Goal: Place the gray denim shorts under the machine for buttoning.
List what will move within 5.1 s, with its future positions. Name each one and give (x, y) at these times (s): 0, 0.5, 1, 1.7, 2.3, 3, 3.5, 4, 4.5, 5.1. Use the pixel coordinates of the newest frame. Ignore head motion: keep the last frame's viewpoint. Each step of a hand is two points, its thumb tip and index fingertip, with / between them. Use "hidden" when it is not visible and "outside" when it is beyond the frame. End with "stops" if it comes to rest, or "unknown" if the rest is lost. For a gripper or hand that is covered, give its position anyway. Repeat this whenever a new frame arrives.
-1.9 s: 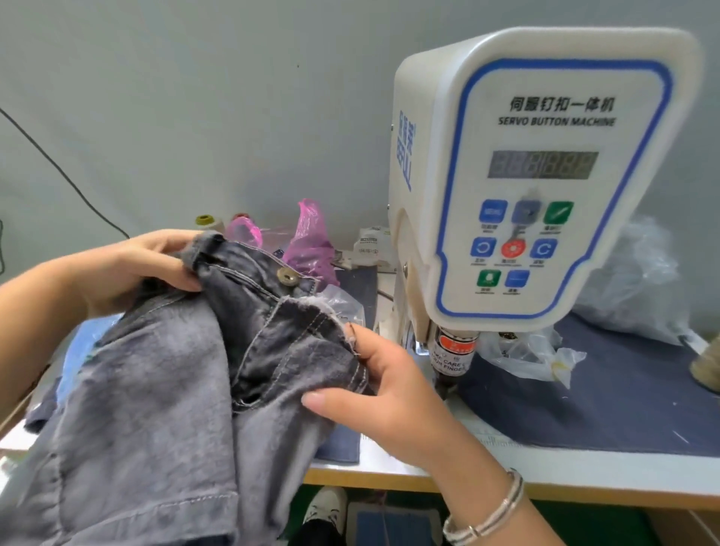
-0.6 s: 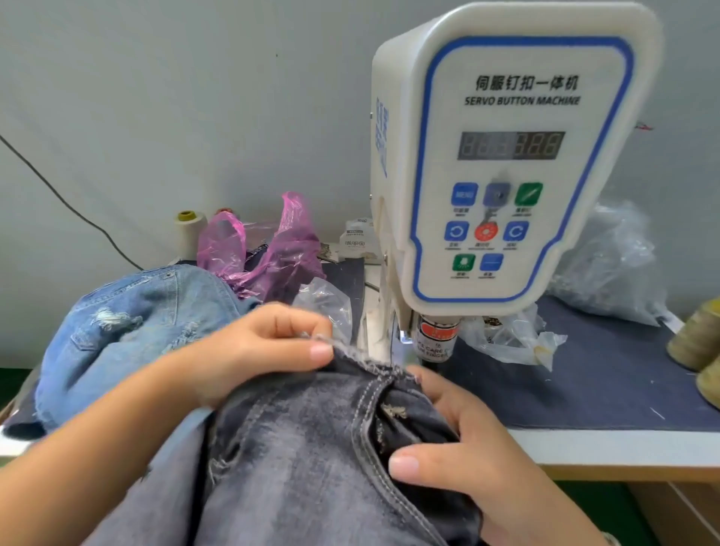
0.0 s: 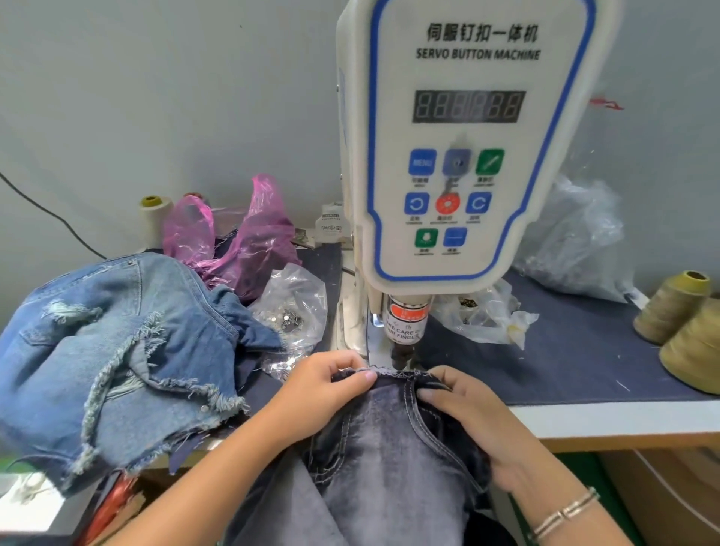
gray denim shorts: (371, 467) (364, 471) (361, 473) (363, 476) (361, 482) (358, 476) (358, 474) (359, 477) (360, 473) (372, 461)
left hand: (376, 373)/(367, 392) (392, 389)/(386, 389) (381, 367)/(382, 384) (381, 396)/(376, 376) (382, 393)/(382, 371) (380, 389)/(381, 365) (376, 394)/(389, 376) (372, 396)/(369, 368) (373, 391)/(378, 382) (379, 386)/(375, 400)
right hand: (412, 394)/(410, 390) (405, 350)/(409, 375) (396, 378)/(391, 361) (397, 360)/(396, 367) (406, 361)/(406, 367) (405, 361)/(408, 370) (404, 360)/(407, 369) (407, 356)/(404, 368) (408, 359)/(407, 369) (415, 369)/(411, 370)

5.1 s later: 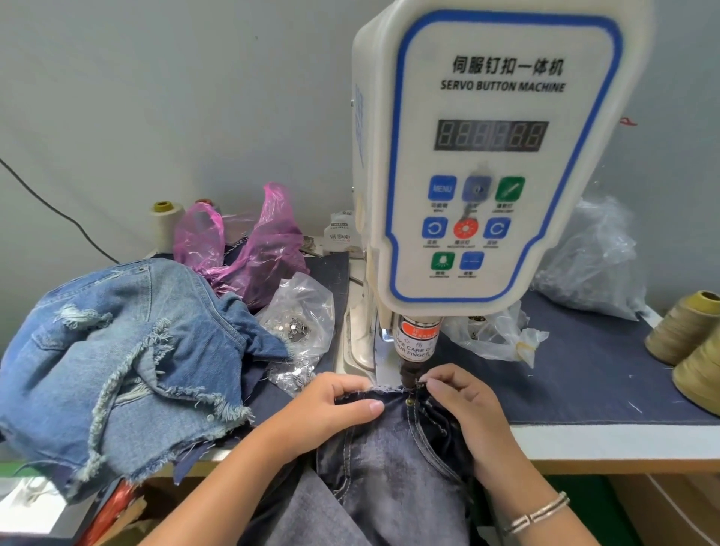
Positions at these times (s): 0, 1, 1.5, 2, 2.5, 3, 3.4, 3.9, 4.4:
gray denim shorts: (377, 478) (217, 421) (115, 384) (169, 396) (157, 386) (145, 369) stops

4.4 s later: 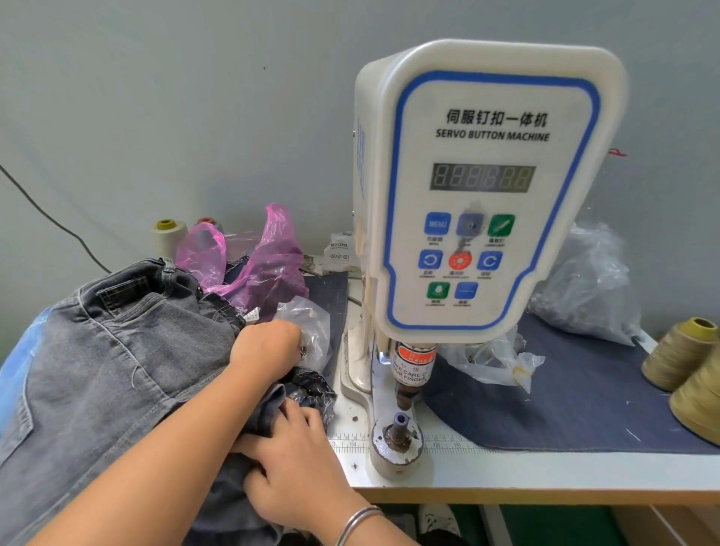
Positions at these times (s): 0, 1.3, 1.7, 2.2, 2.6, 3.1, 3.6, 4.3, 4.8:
gray denim shorts: (141, 388) (131, 417) stops
left hand: (291, 341)/(292, 347) (317, 372)/(321, 380) (342, 383)/(336, 385) (334, 392)/(330, 393) (334, 388)/(329, 391) (335, 386)/(329, 389) (335, 385)/(329, 389) (331, 392)/(327, 393) (332, 391)/(328, 393)
right hand: (248, 465)/(222, 436) (341, 427)/(338, 437) (402, 414)/(400, 415) (396, 416)/(402, 423) (397, 412)/(400, 418) (479, 338)/(465, 324) (473, 352)/(471, 353) (475, 347)/(474, 349) (478, 361)/(481, 354)

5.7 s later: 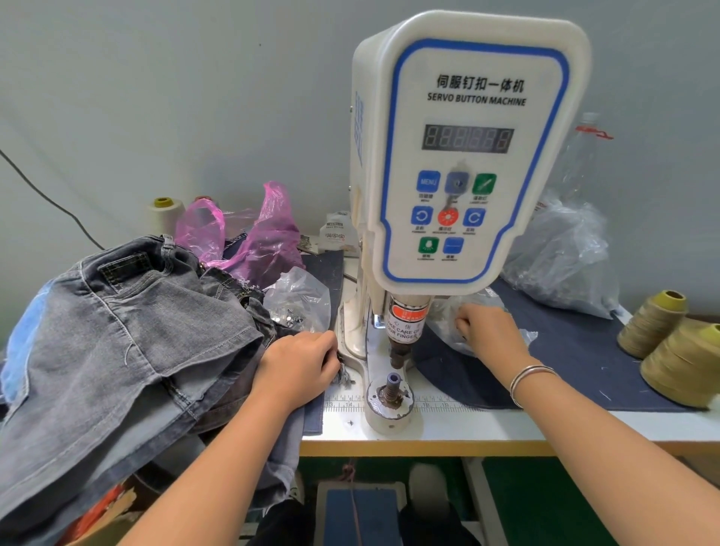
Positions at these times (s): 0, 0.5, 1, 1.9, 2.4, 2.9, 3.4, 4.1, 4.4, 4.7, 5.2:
left hand: (334, 350)/(327, 354) (331, 352)/(325, 356) (332, 353)/(326, 357) (391, 366)/(396, 364) (388, 362)/(392, 362) (393, 365)/(393, 381) (394, 369)/(383, 377) (395, 368)/(383, 382) (392, 363)/(385, 373) (391, 365)/(383, 383) (392, 361)/(382, 379)
right hand: (465, 315)/(463, 325) (425, 341)/(423, 342) (401, 363)/(403, 353) (394, 362)/(400, 364) (388, 363)/(397, 361) (430, 369)/(429, 363) (386, 375)/(390, 372) (395, 374)/(389, 371) (395, 374)/(389, 363) (393, 386)/(386, 369) (401, 372)/(383, 370)

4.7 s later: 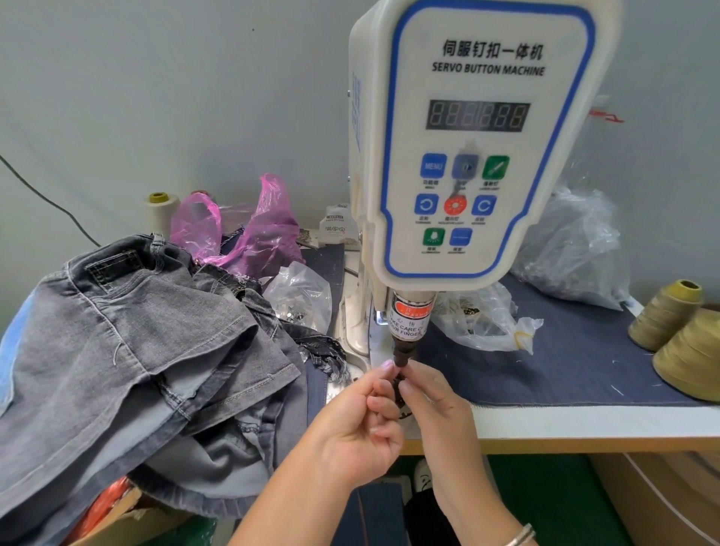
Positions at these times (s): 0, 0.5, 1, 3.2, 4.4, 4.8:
gray denim shorts: (148, 377) (148, 377) (148, 377) hidden hidden (404, 450)
left hand: (395, 362)/(386, 382) (395, 358)/(385, 377) (356, 361)/(361, 346) unknown
right hand: (396, 384)/(389, 367) (405, 370)/(386, 368) (400, 384)/(412, 408) (296, 351)/(257, 327) unknown

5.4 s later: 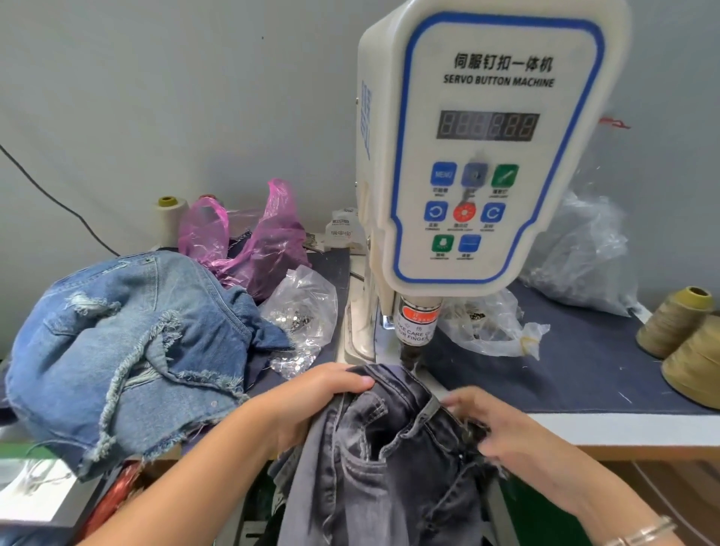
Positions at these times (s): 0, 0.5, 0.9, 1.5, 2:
gray denim shorts: (382, 462) (374, 449) (369, 445) (368, 449) (371, 455)
left hand: (373, 389)/(388, 393) (386, 356)/(392, 367) (358, 350)/(351, 337) (367, 387)/(341, 403) (370, 390)/(344, 406)
right hand: (459, 455)/(432, 409) (416, 359)/(411, 378) (407, 353)/(388, 348) (404, 355)/(390, 350) (412, 367)/(414, 353)

